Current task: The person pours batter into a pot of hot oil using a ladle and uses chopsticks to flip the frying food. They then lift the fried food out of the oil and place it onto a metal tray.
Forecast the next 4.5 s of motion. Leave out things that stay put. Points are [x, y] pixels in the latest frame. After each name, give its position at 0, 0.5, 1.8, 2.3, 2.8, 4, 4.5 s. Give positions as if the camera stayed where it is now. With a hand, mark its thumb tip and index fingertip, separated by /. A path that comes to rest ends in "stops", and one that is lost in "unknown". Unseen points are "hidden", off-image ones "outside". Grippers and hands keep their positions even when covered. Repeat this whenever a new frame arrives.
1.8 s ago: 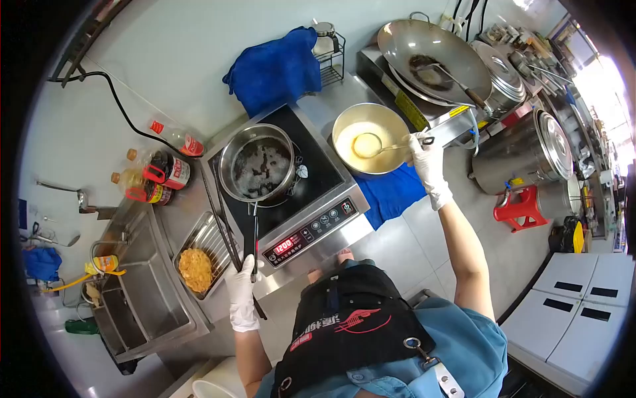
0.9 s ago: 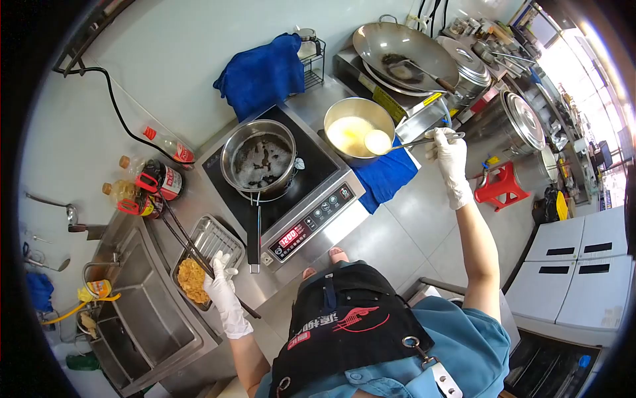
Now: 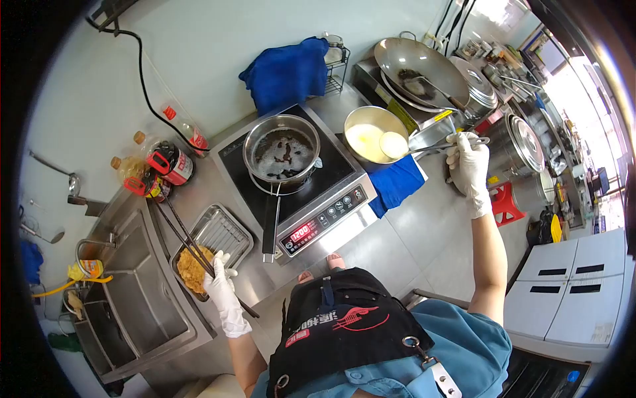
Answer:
metal ladle: [423, 149] [341, 122] [298, 135] [296, 135] [295, 133] stops
pair of long dark chopsticks: [198, 256] [194, 279] [193, 295] stops
left hand: [215, 259]/[219, 253] [214, 283]/[218, 276] [212, 296]/[215, 289] stops
right hand: [461, 133]/[451, 141] [386, 89]/[377, 101] [329, 111]/[323, 118] stops

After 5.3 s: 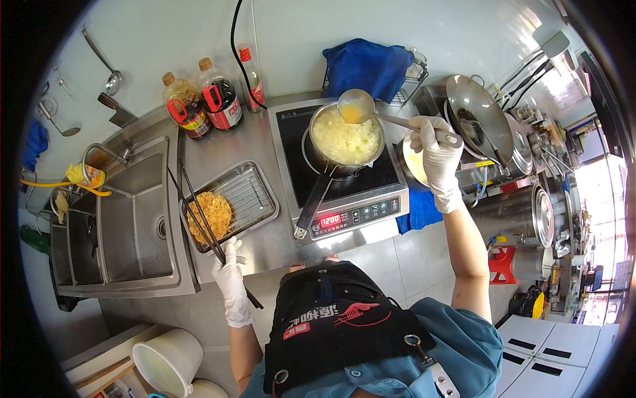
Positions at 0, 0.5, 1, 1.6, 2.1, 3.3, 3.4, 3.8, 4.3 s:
metal ladle: [391, 119] [390, 119] [390, 117] [391, 116] [390, 116] [386, 113] [384, 113] [375, 109] [366, 107]
right hand: [422, 122]/[414, 124] [421, 124]/[413, 124] [420, 124]/[413, 124] [420, 125]/[413, 125] [418, 128]/[412, 125] [410, 128]/[405, 126] [408, 128]/[403, 126] [397, 126]/[396, 123] [386, 126]/[383, 119]

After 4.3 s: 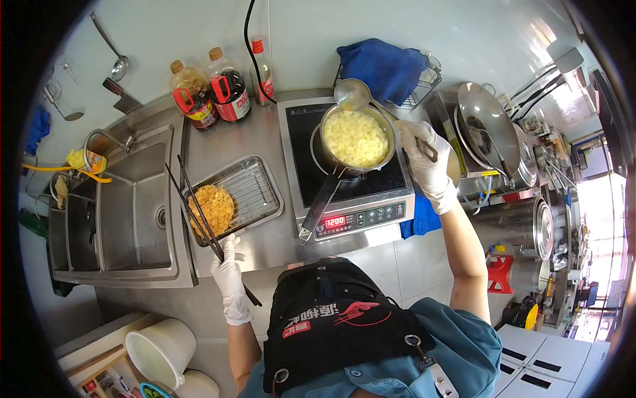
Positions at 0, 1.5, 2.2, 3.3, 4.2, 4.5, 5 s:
metal ladle: [384, 111] [381, 112] [384, 114] [388, 118] [452, 173] [438, 176] [433, 182]
pair of long dark chopsticks: [208, 234] [210, 234] [211, 234] [216, 234] [236, 230] [253, 224] [320, 211]
left hand: [227, 242]/[231, 237] [231, 243]/[235, 236] [233, 244]/[236, 237] [240, 243]/[243, 237] [258, 240]/[263, 235] [277, 237]/[283, 230] [337, 218]/[345, 210]
right hand: [402, 133]/[401, 126] [399, 152]/[398, 140] [403, 156]/[400, 144] [404, 184]/[407, 171] [475, 188]/[471, 184] [459, 183]/[457, 181] [457, 220]/[452, 216]

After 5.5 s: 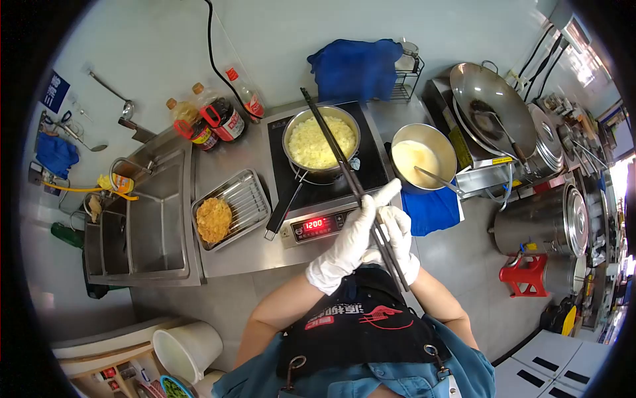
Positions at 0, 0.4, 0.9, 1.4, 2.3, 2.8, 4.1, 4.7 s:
pair of long dark chopsticks: [355, 186] [389, 178] [398, 163] [383, 158] [361, 147] [362, 147] [372, 144] [365, 143]
left hand: [366, 196]/[393, 186] [352, 216]/[353, 192] [247, 229]/[247, 218] [241, 220]/[245, 211] [239, 222]/[243, 215] [240, 220]/[245, 213] [239, 218]/[244, 211] [236, 222]/[241, 215]
right hand: [360, 255]/[379, 211] [446, 196]/[422, 182] [448, 190]/[437, 180] [428, 170]/[420, 164] [397, 140]/[393, 137] [399, 141]/[394, 138] [410, 140]/[406, 136] [400, 137]/[393, 135]

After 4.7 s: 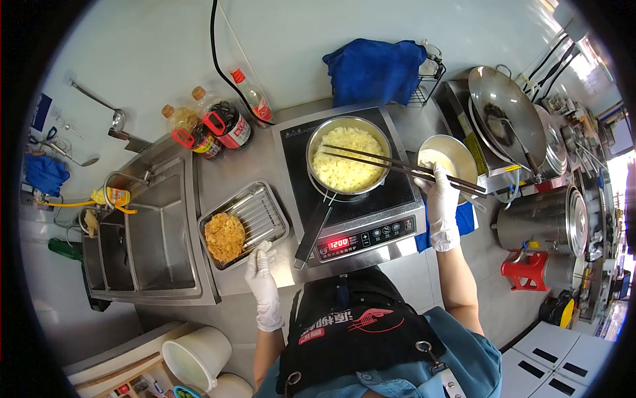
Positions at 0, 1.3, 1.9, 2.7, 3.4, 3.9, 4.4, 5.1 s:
pair of long dark chopsticks: [402, 167] [404, 163] [407, 164] [412, 164] [412, 200] [390, 207] [408, 210] [392, 224]
right hand: [441, 164]/[431, 160] [442, 163]/[434, 159] [445, 165]/[436, 161] [451, 167]/[445, 161] [416, 215]/[415, 203] [389, 222]/[391, 211] [412, 224]/[412, 211] [389, 236]/[389, 222]

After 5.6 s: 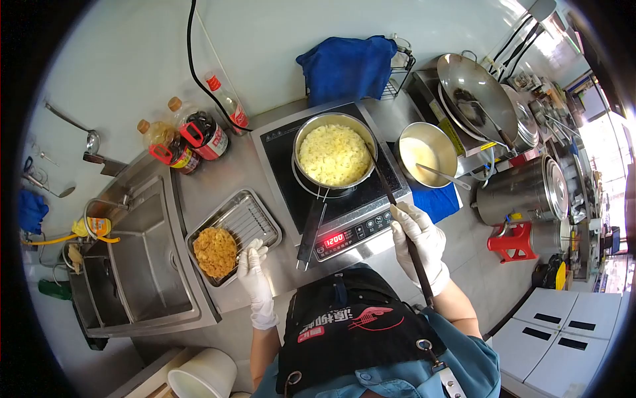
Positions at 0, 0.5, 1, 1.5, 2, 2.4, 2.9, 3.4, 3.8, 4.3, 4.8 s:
pair of long dark chopsticks: [399, 219] [413, 185] [391, 173] [395, 158] [411, 146] [420, 191] [389, 200] [379, 194] [380, 194] [388, 198] [383, 193]
right hand: [393, 226]/[397, 210] [453, 193]/[441, 188] [425, 165]/[417, 160] [427, 141]/[418, 139] [453, 130]/[440, 135] [428, 207]/[428, 194] [385, 223]/[386, 205] [375, 218]/[373, 199] [377, 224]/[374, 201] [386, 223]/[385, 204] [381, 219]/[379, 200]

